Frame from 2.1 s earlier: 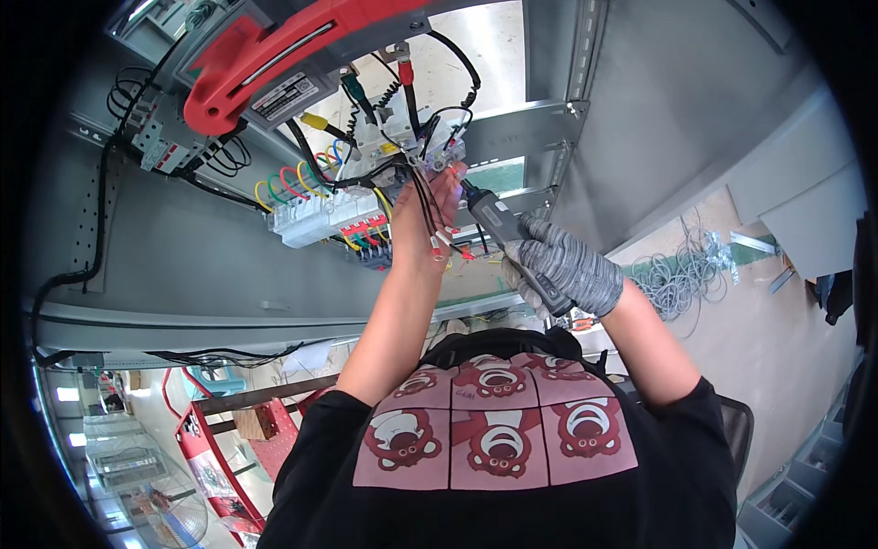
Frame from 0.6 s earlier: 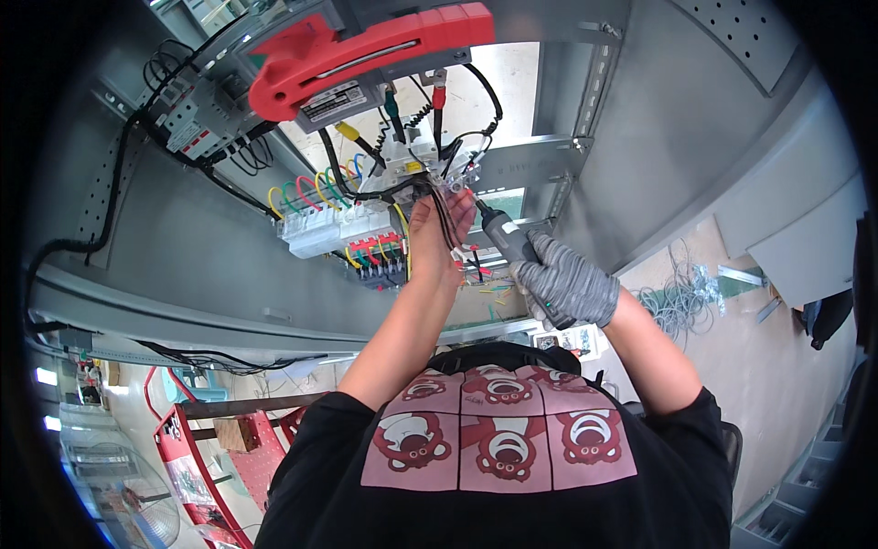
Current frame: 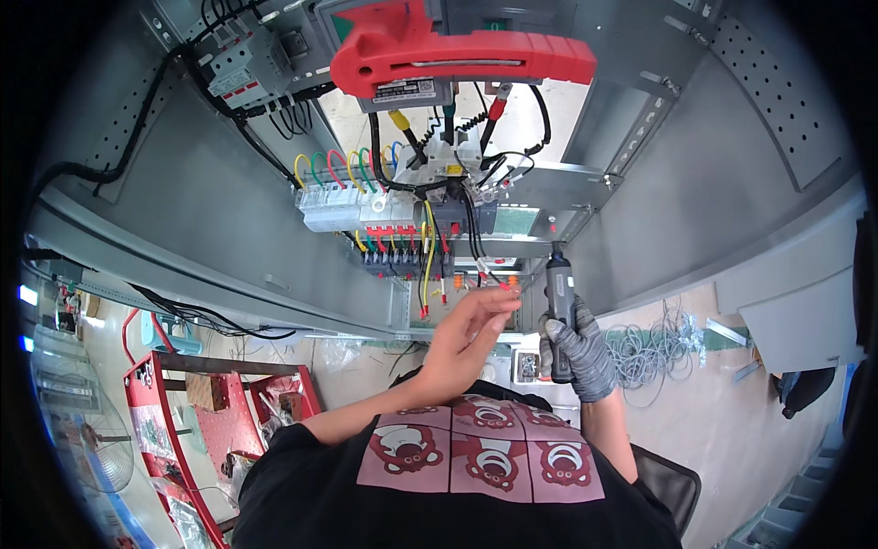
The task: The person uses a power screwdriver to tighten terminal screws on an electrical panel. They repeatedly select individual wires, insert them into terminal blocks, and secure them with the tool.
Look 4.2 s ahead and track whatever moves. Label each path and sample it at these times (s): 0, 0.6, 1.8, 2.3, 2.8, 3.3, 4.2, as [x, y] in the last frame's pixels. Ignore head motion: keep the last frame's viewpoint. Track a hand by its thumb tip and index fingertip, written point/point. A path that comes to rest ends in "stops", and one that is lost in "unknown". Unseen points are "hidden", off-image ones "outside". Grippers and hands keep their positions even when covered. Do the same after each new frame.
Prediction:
gray power screwdriver: [560, 305] [530, 327] [539, 305] [537, 293] [531, 293] [498, 280] [500, 274]
black wire with red terminal: [476, 233] [483, 244] [460, 247] [460, 247] [462, 257] [455, 243] [451, 238]
left hand: [498, 319]/[504, 292] [459, 230]/[478, 215] [449, 239]/[440, 237] [428, 252]/[447, 252] [474, 251]/[471, 246] [463, 232]/[470, 216] [456, 170]/[454, 124]
right hand: [548, 320]/[550, 299] [504, 337]/[523, 316] [522, 322]/[533, 300] [519, 311]/[528, 289] [513, 314]/[518, 296] [497, 286]/[489, 275] [494, 283]/[497, 260]

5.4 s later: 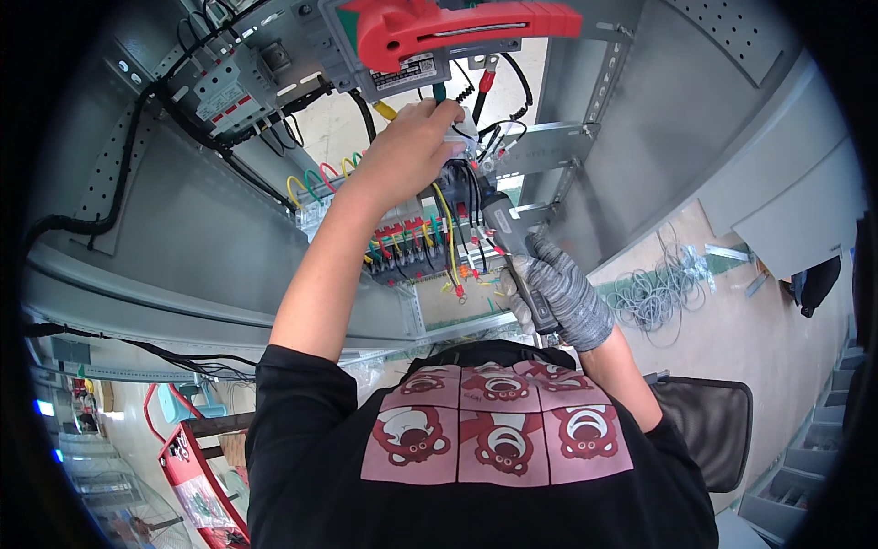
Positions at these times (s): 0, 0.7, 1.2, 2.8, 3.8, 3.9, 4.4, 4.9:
gray power screwdriver: [516, 255] [504, 263] [503, 259] [514, 259] [554, 353] [555, 367] [536, 404] [486, 424]
left hand: [456, 144]/[456, 119] [457, 146]/[458, 121] [458, 145]/[457, 120] [451, 146]/[451, 126] [395, 302]/[397, 294] [411, 329]/[413, 322] [393, 417]/[391, 418] [426, 388]/[426, 387]
right hand: [515, 261]/[506, 242] [511, 276]/[493, 242] [507, 273]/[489, 241] [487, 208]/[479, 167] [549, 331]/[547, 319] [552, 350]/[547, 341] [534, 394]/[523, 400] [480, 423]/[481, 424]

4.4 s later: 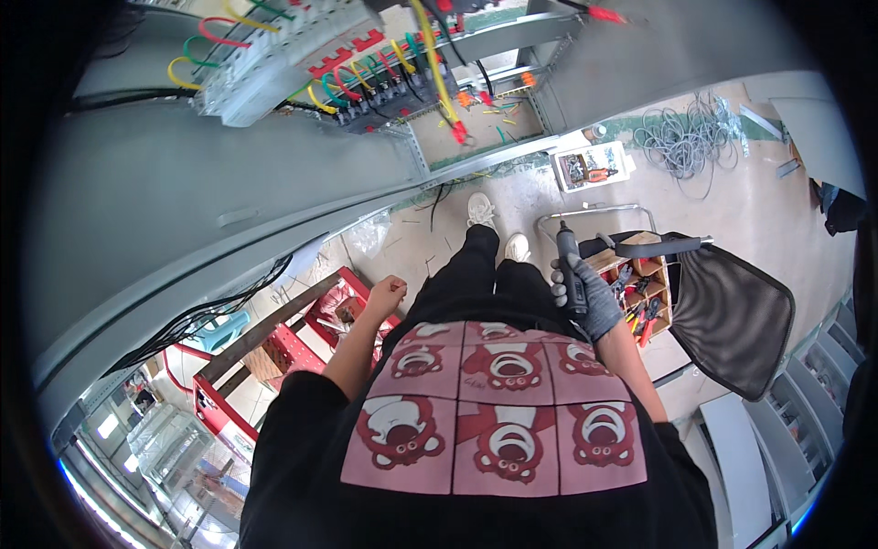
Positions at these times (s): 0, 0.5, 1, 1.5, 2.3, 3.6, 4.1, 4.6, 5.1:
gray power screwdriver: [572, 268] [510, 282] [498, 275] [497, 272] [551, 286] [507, 203] [589, 250] [655, 252] [643, 252]
black wire with red terminal: [569, 4] [569, 4] [569, 4] [569, 4] [569, 4] [569, 4] [569, 4] [569, 4] [511, 43]
small metal screw: hidden hidden hidden hidden [536, 203] [397, 81] [488, 82] [639, 61] [639, 65]
left hand: [404, 285]/[403, 285] [437, 240]/[437, 239] [451, 198]/[453, 190] [456, 190]/[456, 188] [529, 202]/[541, 194] [377, 79]/[398, 60] [464, 80]/[468, 74] outside [520, 44]/[531, 26]
right hand: [570, 255]/[555, 262] [504, 282]/[505, 282] [495, 276]/[496, 276] [495, 273]/[493, 272] [547, 311]/[546, 282] [489, 216]/[467, 105] [530, 157]/[499, 57] [649, 143]/[638, 60] [642, 141]/[636, 67]

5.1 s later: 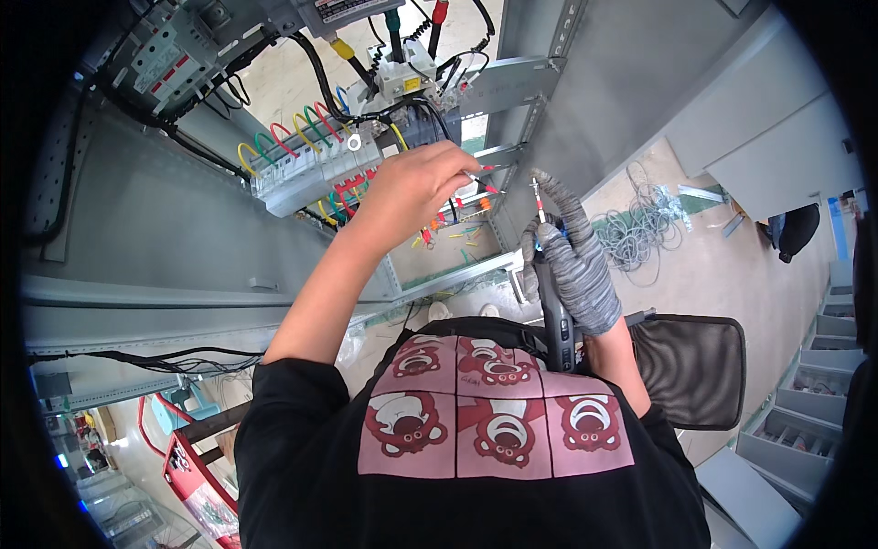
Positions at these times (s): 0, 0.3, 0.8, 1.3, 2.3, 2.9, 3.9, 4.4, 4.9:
gray power screwdriver: [553, 296] [556, 286] [550, 267] [565, 267] [521, 216] [530, 212] [540, 213] [504, 225] [495, 187]
black wire with red terminal: [469, 174] [491, 140] [494, 106] [503, 113] [434, 123] [447, 124] [451, 96] [425, 118] [431, 110]
small metal screw: [534, 181] [539, 166] [522, 125] [533, 129] hidden [472, 91] [490, 61] [427, 103] hidden
left hand: [466, 181]/[471, 169] [501, 161]/[505, 150] [504, 131]/[502, 122] [515, 139]/[512, 129] [448, 152]/[451, 143] [438, 152]/[437, 132] [411, 107]/[390, 106] [398, 108]/[385, 76] [399, 94]/[388, 62]
right hand: [539, 227]/[534, 183] [543, 216]/[540, 167] [537, 183]/[529, 128] [545, 180]/[532, 137] [466, 137]/[452, 106] [486, 124]/[475, 89] [506, 116]/[488, 66] [454, 148]/[437, 119] [450, 108]/[441, 77]

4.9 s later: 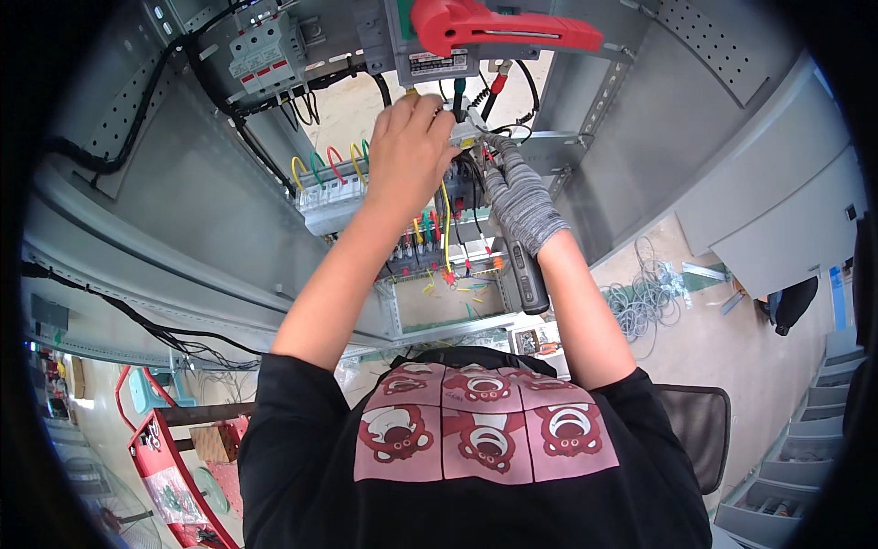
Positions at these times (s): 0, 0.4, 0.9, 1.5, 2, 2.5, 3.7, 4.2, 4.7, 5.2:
gray power screwdriver: [517, 247] [523, 255] [512, 255] [512, 263] [509, 265] [499, 264] [501, 251] stops
left hand: [450, 150]/[448, 119] [449, 149]/[442, 103] [452, 142]/[447, 101] [460, 147]/[442, 113] stops
right hand: [490, 170]/[486, 141] [487, 173]/[482, 147] [481, 175]/[487, 147] [483, 181]/[490, 150] [488, 183]/[496, 160] [480, 190]/[480, 187] [498, 281]/[501, 242] [506, 271]/[494, 243] [512, 261]/[494, 240] [506, 252]/[494, 250]

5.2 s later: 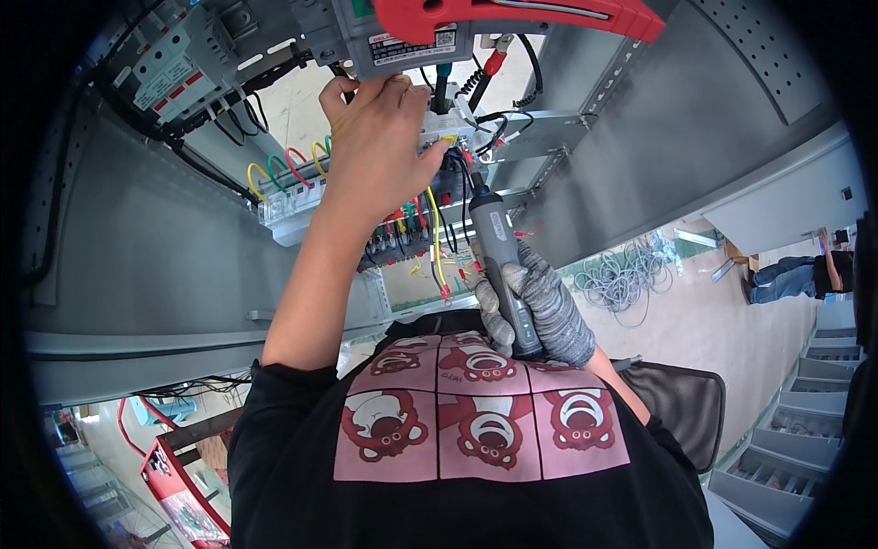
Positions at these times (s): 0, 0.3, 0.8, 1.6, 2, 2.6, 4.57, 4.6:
gray power screwdriver: [502, 261] [502, 260] [508, 254] [522, 246] [514, 262] [500, 270] stops
left hand: [433, 147]/[424, 95] [433, 147]/[423, 96] [439, 143]/[419, 99] [453, 146]/[428, 85] [425, 151]/[429, 91] [437, 146]/[430, 99] [452, 153]/[476, 113] [452, 153]/[475, 113]
right hand: [506, 269]/[491, 264] [506, 267]/[489, 257] [514, 260]/[493, 246] [529, 250]/[505, 236] [521, 271]/[495, 251] [506, 272]/[482, 264] [504, 272]/[472, 254] [504, 272]/[473, 255]

